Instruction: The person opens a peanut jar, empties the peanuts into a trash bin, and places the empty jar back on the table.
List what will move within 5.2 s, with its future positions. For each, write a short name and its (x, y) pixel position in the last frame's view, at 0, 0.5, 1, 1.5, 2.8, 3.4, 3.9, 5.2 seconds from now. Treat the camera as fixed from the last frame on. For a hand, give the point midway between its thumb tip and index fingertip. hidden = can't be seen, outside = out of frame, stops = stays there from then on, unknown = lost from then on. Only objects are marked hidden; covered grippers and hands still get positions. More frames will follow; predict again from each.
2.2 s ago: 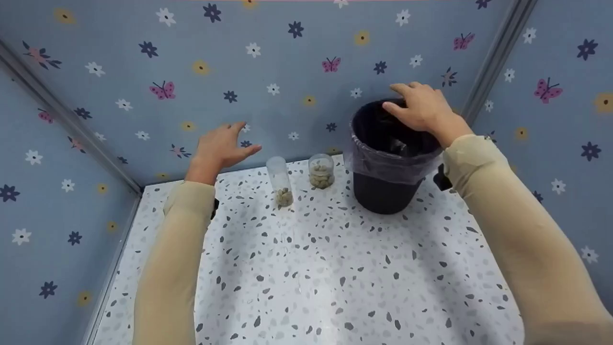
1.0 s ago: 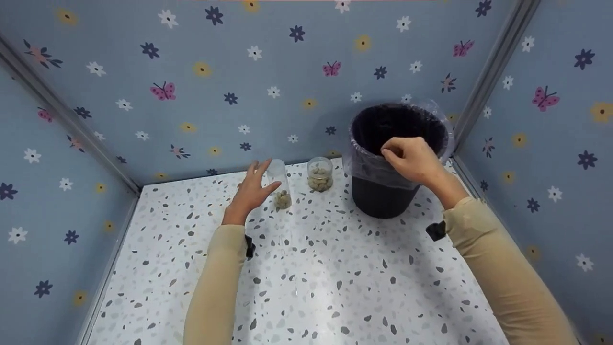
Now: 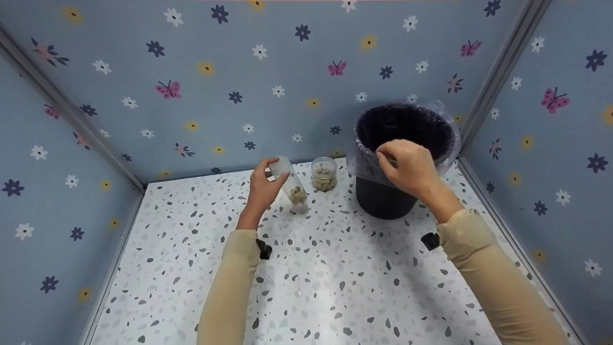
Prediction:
tall clear plastic jar: (290, 184) (301, 176) (314, 191) (324, 193) (326, 196) (328, 202) (324, 205) (324, 209)
small clear plastic lid: (279, 166) (277, 156) (285, 174) (293, 183) (294, 189) (297, 197) (293, 199) (295, 203)
bunch of peanuts: (298, 196) (322, 190) (335, 203) (347, 201) (346, 203) (348, 207) (345, 211) (344, 214)
left hand: (278, 161) (273, 149) (283, 167) (292, 177) (292, 179) (294, 191) (288, 189) (294, 202)
right hand: (370, 150) (335, 178) (331, 198) (339, 197) (342, 196) (344, 201) (340, 206) (340, 208)

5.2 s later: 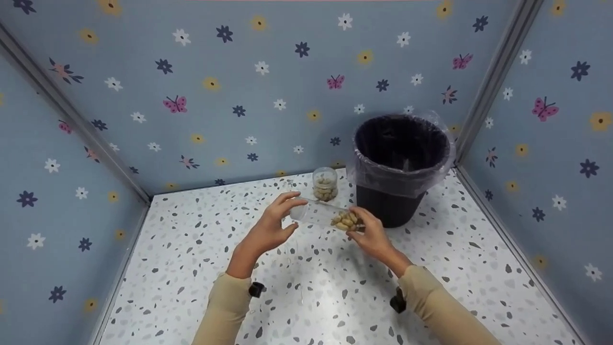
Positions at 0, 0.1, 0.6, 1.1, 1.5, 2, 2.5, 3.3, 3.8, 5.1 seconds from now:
tall clear plastic jar: (326, 216) (325, 217) (324, 219) (334, 220) (340, 224) (342, 230) (341, 232) (349, 226) (391, 195) (468, 93)
small clear plastic lid: (297, 210) (295, 211) (293, 212) (277, 213) (275, 221) (273, 232) (273, 238) hidden hidden (271, 241)
bunch of peanuts: (345, 220) (345, 222) (344, 225) (352, 229) (357, 233) (360, 240) (359, 241) (366, 240) (412, 209) (496, 96)
left hand: (296, 209) (295, 209) (292, 205) (278, 206) (274, 214) (269, 227) (270, 235) (274, 225) (311, 184) (370, 162)
right hand: (341, 216) (340, 216) (338, 219) (345, 223) (351, 229) (354, 234) (353, 237) (361, 236) (407, 207) (497, 89)

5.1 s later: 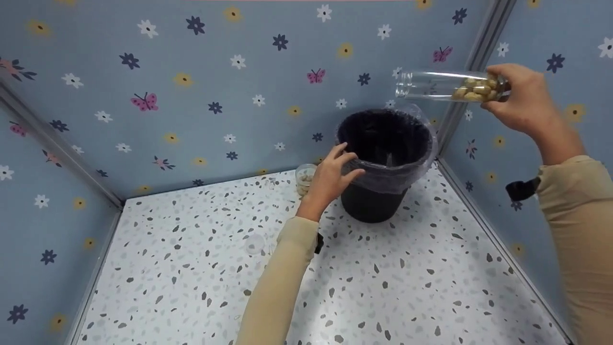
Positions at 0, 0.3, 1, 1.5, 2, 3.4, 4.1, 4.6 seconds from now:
tall clear plastic jar: (450, 86) (430, 108) (422, 126) (429, 124) (445, 121) (359, 213) (301, 218) (288, 224)
bunch of peanuts: (477, 89) (454, 108) (388, 147) hidden hidden hidden hidden hidden
left hand: (354, 159) (354, 158) (354, 158) (351, 155) (300, 171) (246, 229) (257, 212) (256, 219)
right hand: (478, 83) (456, 102) (450, 103) (456, 101) (472, 112) (370, 225) (314, 228) (300, 226)

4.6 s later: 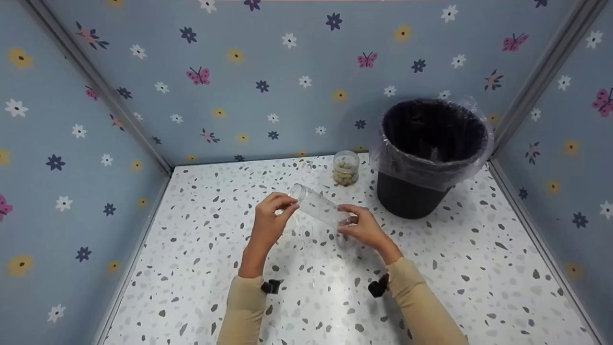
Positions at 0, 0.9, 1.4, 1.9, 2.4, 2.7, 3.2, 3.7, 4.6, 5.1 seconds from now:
tall clear plastic jar: (321, 208) (271, 174) stops
short wide clear plastic jar: (346, 170) (346, 170) (346, 170) (346, 170) (346, 170) (346, 170) (351, 174) (353, 178) (357, 217) (364, 244)
wide clear plastic lid: (346, 158) (346, 158) (346, 158) (346, 158) (346, 158) (346, 158) (349, 163) (349, 166) (341, 214) (341, 240)
bunch of peanuts: (345, 176) (345, 176) (345, 176) (345, 176) (345, 176) (345, 176) (352, 180) (355, 192) (361, 219) (366, 244)
left hand: (292, 199) (257, 157) (257, 162) (263, 160) (319, 158) (342, 161) (343, 169) (350, 163) (340, 207) (342, 233)
right hand: (333, 212) (372, 220) (370, 225) (374, 227) (382, 234) (385, 239) (382, 244) (377, 245) (375, 231) (358, 240)

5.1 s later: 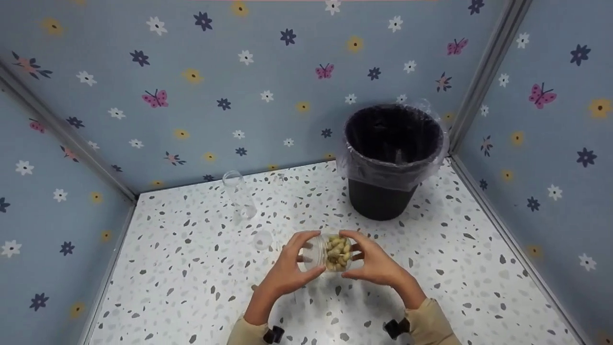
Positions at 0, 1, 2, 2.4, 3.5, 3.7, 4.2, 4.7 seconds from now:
left hand: (316, 243) (321, 241) (310, 226) (323, 246) (322, 253) (320, 247) (319, 246) (320, 258)

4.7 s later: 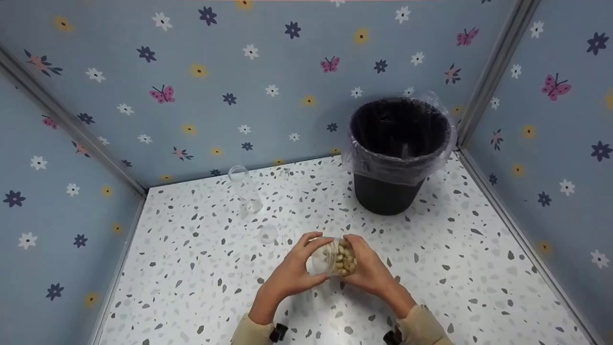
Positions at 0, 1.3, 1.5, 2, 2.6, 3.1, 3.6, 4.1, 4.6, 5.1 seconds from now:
short wide clear plastic jar: (340, 258) (350, 259) (352, 258) (362, 254) (380, 241) (463, 192) (504, 102) (458, 101) (442, 107) (439, 100)
wide clear plastic lid: (322, 258) (300, 224) (304, 222) (304, 224) (300, 224) stops
bunch of peanuts: (345, 259) (355, 263) (357, 262) (365, 259) (382, 245) (462, 198) (504, 109) (459, 106) (433, 118) hidden
left hand: (325, 252) (298, 213) (301, 214) (302, 219) (303, 210) (333, 177) (369, 153) stops
right hand: (333, 251) (347, 255) (349, 254) (358, 250) (379, 240) (457, 195) (497, 105) (461, 95) (450, 97) (447, 84)

